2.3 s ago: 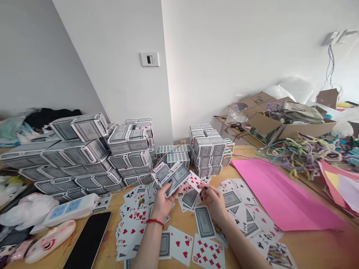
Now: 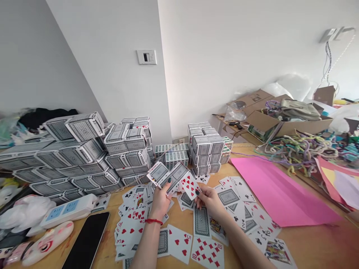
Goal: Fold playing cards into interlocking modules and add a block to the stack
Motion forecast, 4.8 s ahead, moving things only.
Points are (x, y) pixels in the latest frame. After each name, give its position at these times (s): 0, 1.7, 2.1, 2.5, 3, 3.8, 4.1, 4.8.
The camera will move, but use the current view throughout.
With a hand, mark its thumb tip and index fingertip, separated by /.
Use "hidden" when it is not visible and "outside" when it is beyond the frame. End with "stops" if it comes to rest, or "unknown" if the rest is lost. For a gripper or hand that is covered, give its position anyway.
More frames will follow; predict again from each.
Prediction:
folded playing card module: (169, 176) hidden (171, 177) (172, 177) (174, 179) (177, 181) (180, 182) (177, 186)
red hearts playing card: (189, 185) (190, 189) (191, 189) (192, 189) (193, 189) (194, 192) (195, 192) (192, 198)

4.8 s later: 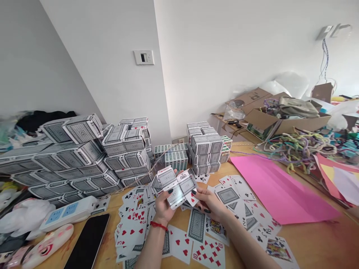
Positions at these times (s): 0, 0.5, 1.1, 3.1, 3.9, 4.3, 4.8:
folded playing card module: (177, 186) (177, 187) (178, 188) (181, 194) (180, 188) (181, 186) (182, 184)
red hearts playing card: (192, 198) (190, 198) (191, 199) (196, 203) (194, 197) (194, 194) (192, 190)
left hand: (171, 190)/(178, 178) (172, 187)/(179, 178) (174, 192)/(173, 192) (179, 194)/(175, 201) (178, 188)/(183, 181) (181, 192)/(179, 189) (182, 190)/(181, 188)
right hand: (194, 193)/(193, 198) (193, 195)/(194, 201) (193, 195)/(195, 202) (194, 190)/(190, 193) (192, 191)/(193, 196) (193, 189)/(194, 184) (194, 194)/(193, 193)

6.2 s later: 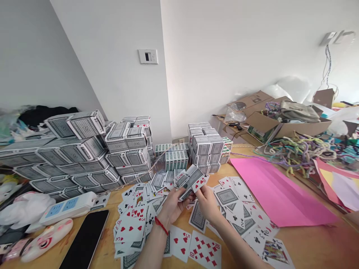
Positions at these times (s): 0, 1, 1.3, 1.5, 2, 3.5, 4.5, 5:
folded playing card module: (188, 181) (185, 182) (183, 181) (184, 181) (187, 184) (179, 184) (179, 184) (178, 187)
red hearts playing card: (199, 184) (203, 187) (202, 185) (202, 185) (206, 187) (197, 190) (196, 191) (195, 193)
left hand: (186, 189)/(187, 189) (185, 190)/(186, 187) (185, 188)/(185, 185) (186, 189)/(185, 186) (189, 192)/(189, 190) (182, 185)/(178, 178) (183, 186)/(178, 179) (178, 189)/(182, 184)
right hand: (194, 187)/(194, 193) (197, 191)/(202, 199) (200, 195)/(199, 198) (202, 192)/(200, 196) (198, 188)/(199, 190) (195, 188)/(195, 196) (196, 187)/(198, 199) (195, 191)/(198, 202)

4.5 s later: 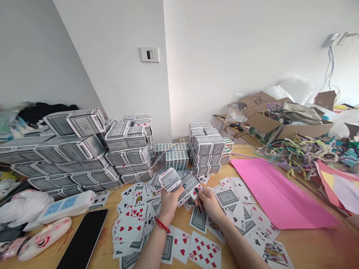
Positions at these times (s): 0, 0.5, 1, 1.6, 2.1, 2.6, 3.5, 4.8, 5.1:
left hand: (183, 187)/(178, 179) (178, 190)/(183, 185) (179, 190)/(182, 182) (184, 191)/(183, 181) (190, 195)/(189, 183) (182, 190)/(183, 179) (186, 189)/(185, 177) (188, 189)/(188, 179) (186, 188)/(185, 177)
right hand: (196, 188)/(198, 200) (195, 192)/(198, 203) (195, 193)/(197, 206) (195, 191)/(197, 202) (193, 191)/(197, 202) (196, 192)/(195, 195) (195, 190)/(194, 186) (198, 185)/(197, 187) (198, 187)/(196, 190)

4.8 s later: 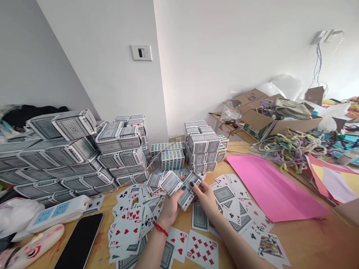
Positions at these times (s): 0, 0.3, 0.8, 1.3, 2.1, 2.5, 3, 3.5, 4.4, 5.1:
left hand: (184, 189)/(184, 178) (182, 188)/(181, 177) (180, 188)/(183, 187) unknown
right hand: (194, 184)/(193, 186) (194, 186)/(192, 189) (193, 192)/(190, 191) (192, 191)/(191, 195) (192, 189)/(192, 194) (194, 185)/(196, 192) (196, 183)/(194, 191) (189, 185)/(191, 191) (194, 185)/(193, 190) (193, 186)/(195, 193)

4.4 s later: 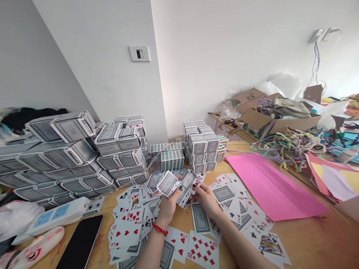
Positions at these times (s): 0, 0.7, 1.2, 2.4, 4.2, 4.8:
folded playing card module: (178, 187) (177, 187) (171, 184) (170, 183) (181, 197) (181, 196)
red hearts playing card: (197, 182) (194, 187) (190, 182) (187, 181) (191, 213) (191, 213)
left hand: (181, 188)/(180, 178) (180, 192)/(181, 183) (176, 188)/(176, 178) (171, 189)/(171, 174) (176, 188)/(175, 182) (176, 188)/(176, 182)
right hand: (194, 186)/(193, 191) (193, 186)/(195, 193) (201, 181)/(195, 187) (197, 193)/(199, 186) (199, 185)/(197, 176) (198, 185)/(198, 175)

